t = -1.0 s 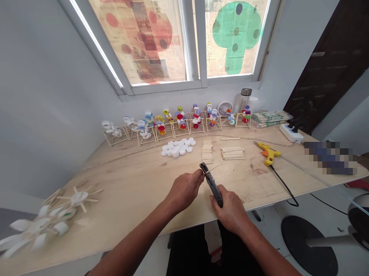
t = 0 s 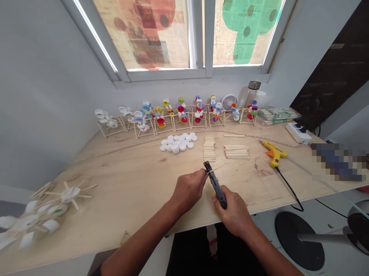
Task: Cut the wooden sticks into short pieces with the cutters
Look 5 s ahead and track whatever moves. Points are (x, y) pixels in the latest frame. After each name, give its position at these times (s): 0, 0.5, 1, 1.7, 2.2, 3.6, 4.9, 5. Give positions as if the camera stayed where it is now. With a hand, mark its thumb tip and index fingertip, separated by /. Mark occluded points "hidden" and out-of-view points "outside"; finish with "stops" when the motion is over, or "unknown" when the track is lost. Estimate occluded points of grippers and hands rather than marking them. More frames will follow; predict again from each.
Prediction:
black hand cutters: (216, 185) (215, 187) (215, 181) (214, 181) (214, 180) (217, 197) stops
thin wooden stick: (212, 171) (210, 173) (209, 171) (210, 170) (210, 168) (213, 184) (214, 183) (210, 180)
left hand: (206, 177)/(205, 182) (204, 178)/(203, 183) (202, 176)/(201, 182) (200, 177)/(202, 178) (201, 175)/(202, 175) (212, 185)/(209, 192) (202, 181)/(201, 187) (198, 174)/(197, 178)
right hand: (216, 199)/(218, 202) (218, 198)/(218, 200) (217, 192)/(214, 183) (216, 189)/(212, 180) (216, 189)/(211, 179) (222, 203)/(219, 207) (227, 210)/(220, 209) (226, 210)/(219, 208)

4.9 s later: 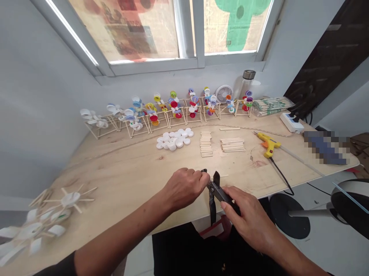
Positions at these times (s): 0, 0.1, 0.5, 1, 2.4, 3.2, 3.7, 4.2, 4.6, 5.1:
black hand cutters: (219, 193) (216, 192) (216, 186) (216, 180) (221, 191) (221, 191) (221, 190) (221, 189) (220, 190) (219, 185)
thin wooden stick: (212, 179) (208, 176) (192, 167) (200, 176) (200, 175) (210, 175) (213, 174) stops
left hand: (200, 178)/(200, 183) (196, 172)/(196, 175) (191, 177)/(197, 187) (199, 183)/(206, 192) (201, 180)/(206, 182) (204, 182)/(206, 191) (203, 183)/(205, 186) (201, 184)/(205, 183) (201, 183)/(205, 182) (205, 179)/(208, 178)
right hand: (225, 203)/(219, 202) (224, 203)/(218, 201) (224, 197)/(218, 186) (214, 190)/(211, 179) (218, 206)/(217, 204) (219, 205)/(218, 202) (219, 203)/(218, 203) (218, 203)/(217, 202) (218, 203)/(218, 202) (219, 198)/(219, 201)

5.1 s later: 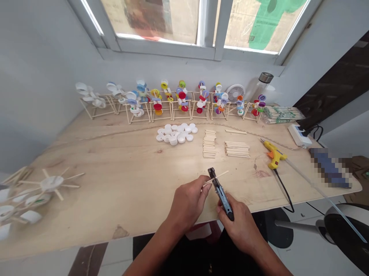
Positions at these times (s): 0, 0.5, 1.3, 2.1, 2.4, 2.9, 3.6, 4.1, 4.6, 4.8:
black hand cutters: (221, 194) (220, 180) (217, 177) (218, 178) (218, 180) (222, 180) (222, 182) (221, 182) stops
thin wooden stick: (216, 178) (216, 166) (216, 164) (216, 168) (218, 168) (218, 169) (220, 169) (219, 169) (217, 167) (217, 166)
left hand: (208, 186)/(211, 184) (212, 169)/(211, 177) (213, 167)/(211, 173) (215, 171)/(212, 176) (217, 171)/(215, 183) (216, 173)/(213, 182) (214, 174)/(212, 182) (211, 175)/(211, 177) (211, 172)/(209, 174) (210, 171)/(209, 174)
right hand: (220, 208)/(219, 211) (219, 195)/(221, 196) (218, 193)/(219, 193) (218, 194)/(219, 194) (218, 197)/(219, 196) (221, 197)/(220, 198) (221, 198)/(220, 198) (221, 199)/(220, 198) (219, 194)/(219, 196) (218, 193)/(220, 197)

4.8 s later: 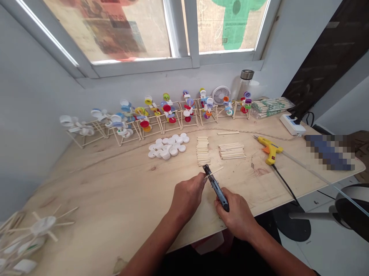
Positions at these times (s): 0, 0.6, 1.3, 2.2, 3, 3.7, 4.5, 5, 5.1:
thin wooden stick: (211, 174) (209, 176) (211, 177) (209, 180) (208, 178) (205, 180) (206, 177) (206, 180) (206, 180)
left hand: (205, 181)/(205, 183) (203, 183)/(205, 182) (204, 186)/(205, 188) (204, 182)/(207, 191) (202, 183)/(203, 186) (202, 183)/(203, 195) (203, 183)/(204, 191) stops
right hand: (217, 202)/(219, 205) (216, 203)/(218, 205) (217, 208)/(217, 207) (217, 207)/(217, 208) (215, 206)/(217, 207) (214, 209)/(216, 209) (215, 204)/(218, 206) (213, 208)/(217, 209) (214, 209)/(217, 210)

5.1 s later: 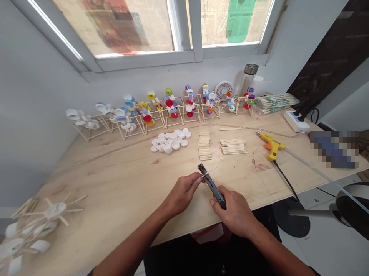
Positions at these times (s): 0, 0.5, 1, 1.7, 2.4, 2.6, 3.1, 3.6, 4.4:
left hand: (203, 180)/(207, 185) (202, 177)/(204, 187) (200, 179)/(203, 181) (202, 175)/(203, 186) (201, 177)/(204, 181) (204, 176)/(204, 186) (205, 174)/(205, 183) (201, 175)/(204, 176) (205, 176)/(206, 185)

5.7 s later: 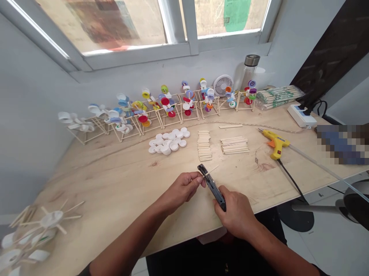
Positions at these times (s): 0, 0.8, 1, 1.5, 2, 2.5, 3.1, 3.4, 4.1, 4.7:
black hand cutters: (213, 188) (227, 182) (230, 182) (230, 182) (231, 182) (230, 182) (230, 182) (230, 181) (234, 181) (234, 181)
thin wooden stick: (207, 174) (194, 139) (194, 139) (195, 140) (196, 140) (206, 141) (209, 134) hidden hidden hidden
left hand: (205, 178)/(204, 188) (197, 167)/(199, 171) (202, 158)/(203, 158) (201, 148)/(203, 145) (192, 141)/(194, 142) (201, 142)/(203, 142) (202, 137)/(203, 138) (198, 138)/(200, 139) (214, 148)/(214, 149) (203, 150)/(204, 151)
right hand: (216, 201)/(219, 202) (222, 195)/(222, 198) (225, 194)/(223, 196) (225, 193)/(222, 196) (224, 193)/(222, 196) (224, 193)/(222, 197) (224, 194)/(222, 196) (224, 193)/(222, 196) (226, 192)/(224, 194) (226, 192)/(225, 194)

